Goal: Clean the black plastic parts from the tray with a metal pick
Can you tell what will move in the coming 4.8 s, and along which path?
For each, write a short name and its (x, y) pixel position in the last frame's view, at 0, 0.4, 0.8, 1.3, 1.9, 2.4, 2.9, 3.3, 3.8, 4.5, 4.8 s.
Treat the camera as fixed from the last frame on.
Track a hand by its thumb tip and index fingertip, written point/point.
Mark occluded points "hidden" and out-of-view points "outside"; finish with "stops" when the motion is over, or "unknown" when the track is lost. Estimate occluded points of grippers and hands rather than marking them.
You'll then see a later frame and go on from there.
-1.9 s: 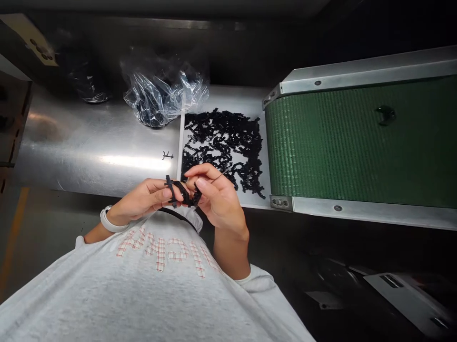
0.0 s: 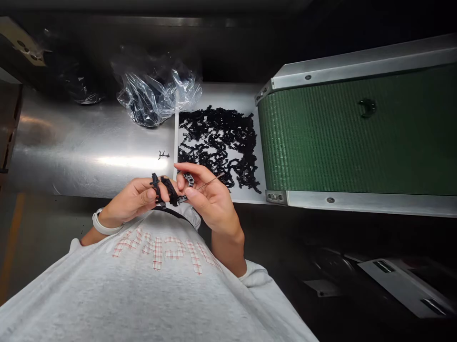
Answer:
thin metal pick: (209, 182) (211, 183) (199, 183) (194, 183) (195, 182) hidden hidden hidden hidden hidden hidden
bunch of curved black plastic parts: (170, 189) (171, 190) (172, 185) (171, 191) (169, 189) (173, 169) (181, 112) (173, 64) hidden hidden hidden
left hand: (156, 190)/(164, 205) (159, 192)/(166, 208) (172, 193)/(172, 202) (170, 195)/(169, 204) (168, 191)/(167, 198) (171, 163)/(173, 171) (176, 103)/(177, 115) (173, 52)/(178, 55) (172, 64)/(169, 65) (151, 88)/(150, 81) (131, 131)/(132, 128)
right hand: (181, 188)/(174, 165) (189, 183)/(186, 158) (175, 185)/(171, 175) (170, 189)/(164, 184) (169, 190)/(166, 183) (171, 165)/(171, 161) (194, 97)/(189, 100) (173, 45)/(170, 49) (162, 86)/(165, 83) (192, 173)/(196, 168) (177, 179)/(182, 173)

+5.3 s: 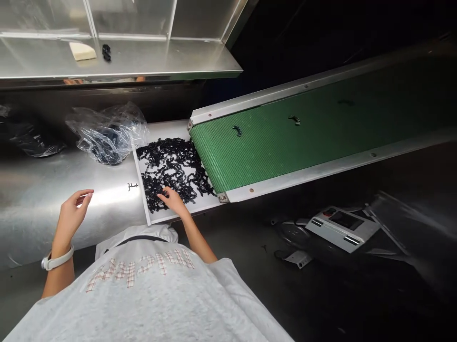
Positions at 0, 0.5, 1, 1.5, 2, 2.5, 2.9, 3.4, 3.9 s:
pair of curved black plastic parts: hidden (163, 192) (153, 195) (143, 200) (144, 212) (142, 207) (138, 216) stops
left hand: (93, 195)/(94, 194) (133, 200)/(133, 201) (145, 193)/(152, 192) (138, 201)/(141, 202) (146, 216)/(148, 210) (132, 207)/(137, 214) (128, 213)/(131, 225) (128, 213)/(129, 224) (127, 217)/(133, 228)
right hand: (156, 197)/(159, 193) (156, 192)/(157, 189) (151, 197)/(150, 195) (147, 203)/(147, 202) (145, 214)/(144, 211) (145, 207)/(145, 207) (145, 210)/(144, 200) (146, 216)/(147, 213) (154, 222)/(145, 219)

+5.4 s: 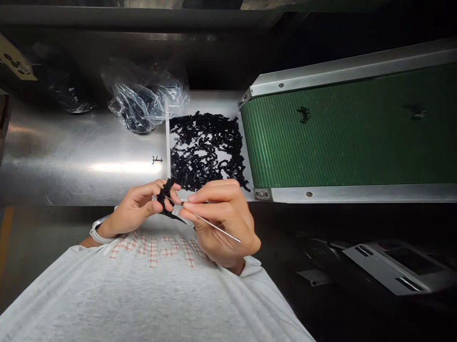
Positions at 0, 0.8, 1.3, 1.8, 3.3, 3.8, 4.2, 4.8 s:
thin metal pick: (203, 219) (201, 223) (200, 229) (172, 227) (230, 276) (251, 294) (252, 284) (227, 249)
pair of curved black plastic parts: (166, 196) (166, 203) (167, 205) (155, 201) (181, 229) (175, 239) (179, 235) (173, 219)
left hand: (163, 206)/(172, 213) (164, 206)/(173, 217) (166, 210)/(173, 220) (156, 204)/(158, 210) (181, 230)/(176, 229) (167, 235)/(163, 246) (171, 232)/(168, 247) (167, 216)/(168, 236)
right hand: (183, 208)/(181, 210) (181, 208)/(172, 213) (182, 216)/(173, 220) (157, 201)/(154, 212) (207, 261)/(208, 266) (225, 269)/(223, 279) (220, 253)/(232, 269) (209, 230)/(200, 234)

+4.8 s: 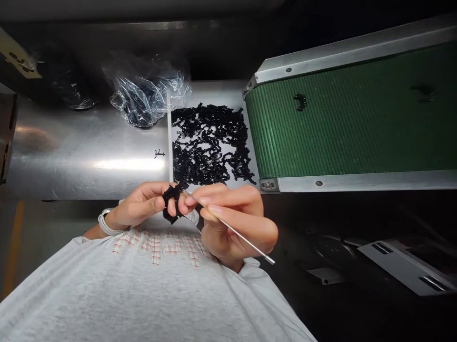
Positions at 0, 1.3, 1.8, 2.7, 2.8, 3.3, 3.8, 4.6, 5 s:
thin metal pick: (226, 224) (227, 215) (220, 218) (210, 206) (213, 206) (216, 209) (272, 205) (200, 172) (189, 175)
left hand: (166, 198)/(169, 220) (173, 200)/(180, 220) (169, 201)/(174, 219) (166, 196)/(172, 213) (166, 197)/(174, 214) (169, 201)/(174, 215) (162, 196)/(166, 216) stops
right hand: (207, 207)/(198, 211) (208, 197)/(198, 204) (191, 196)/(197, 206) (195, 191)/(183, 198) (196, 193)/(187, 199) (197, 194)/(190, 199) (230, 194)/(234, 196) (178, 188)/(185, 191) (164, 201)/(171, 187)

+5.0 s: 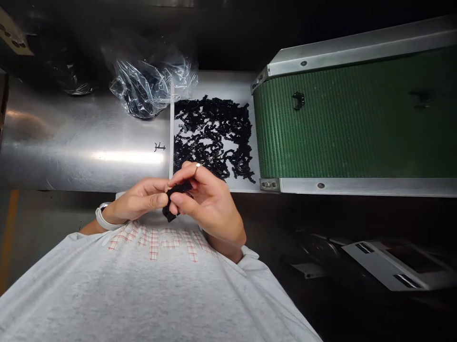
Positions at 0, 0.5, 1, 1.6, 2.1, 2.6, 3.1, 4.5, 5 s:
thin metal pick: (196, 171) (202, 173) (204, 175) (199, 174) (196, 167) (210, 172) (223, 177) (209, 177) hidden
pair of curved black plastic parts: (174, 199) (175, 203) (175, 201) (177, 197) (183, 169) (184, 173) (189, 180) (170, 174) (168, 69)
left hand: (170, 194)/(168, 214) (174, 193)/(169, 216) (170, 187)/(167, 210) (176, 187)/(172, 207) (180, 183)/(177, 182) (181, 193)/(185, 180) (180, 197)/(178, 183) (163, 186)/(166, 183) (171, 75)/(173, 77)
right hand: (167, 199)/(174, 183) (177, 193)/(180, 192) (187, 180)/(183, 186) (184, 186)/(180, 179) (188, 167)/(188, 179) (196, 159)/(194, 182) (208, 164)/(195, 185) (200, 158)/(181, 177) (169, 174)/(172, 170)

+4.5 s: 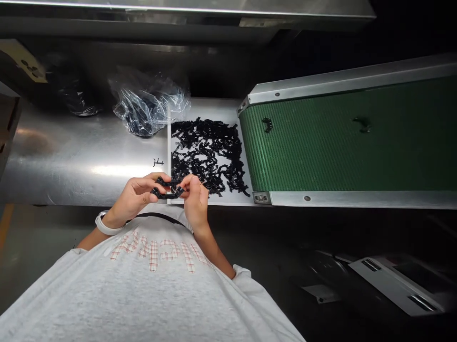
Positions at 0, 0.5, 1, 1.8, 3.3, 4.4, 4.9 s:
thin metal pick: (203, 191) hidden hidden hidden hidden (203, 179) (204, 196)
pair of curved black plastic parts: (168, 188) (165, 98) (156, 100) hidden hidden hidden hidden
small black plastic parts: hidden hidden hidden hidden (197, 178) (182, 181) (181, 194)
left hand: (161, 199)/(164, 196) (168, 103)/(169, 104) (160, 99)/(157, 94) (125, 156)/(126, 152) (196, 175)/(194, 175) (177, 183)/(178, 183) (185, 199)/(182, 207)
right hand: (194, 173)/(177, 191) (167, 188)/(170, 184) (169, 190)/(172, 193) (182, 181)/(186, 177) (198, 171)/(195, 170) (185, 181)/(185, 178) (184, 185)/(181, 185)

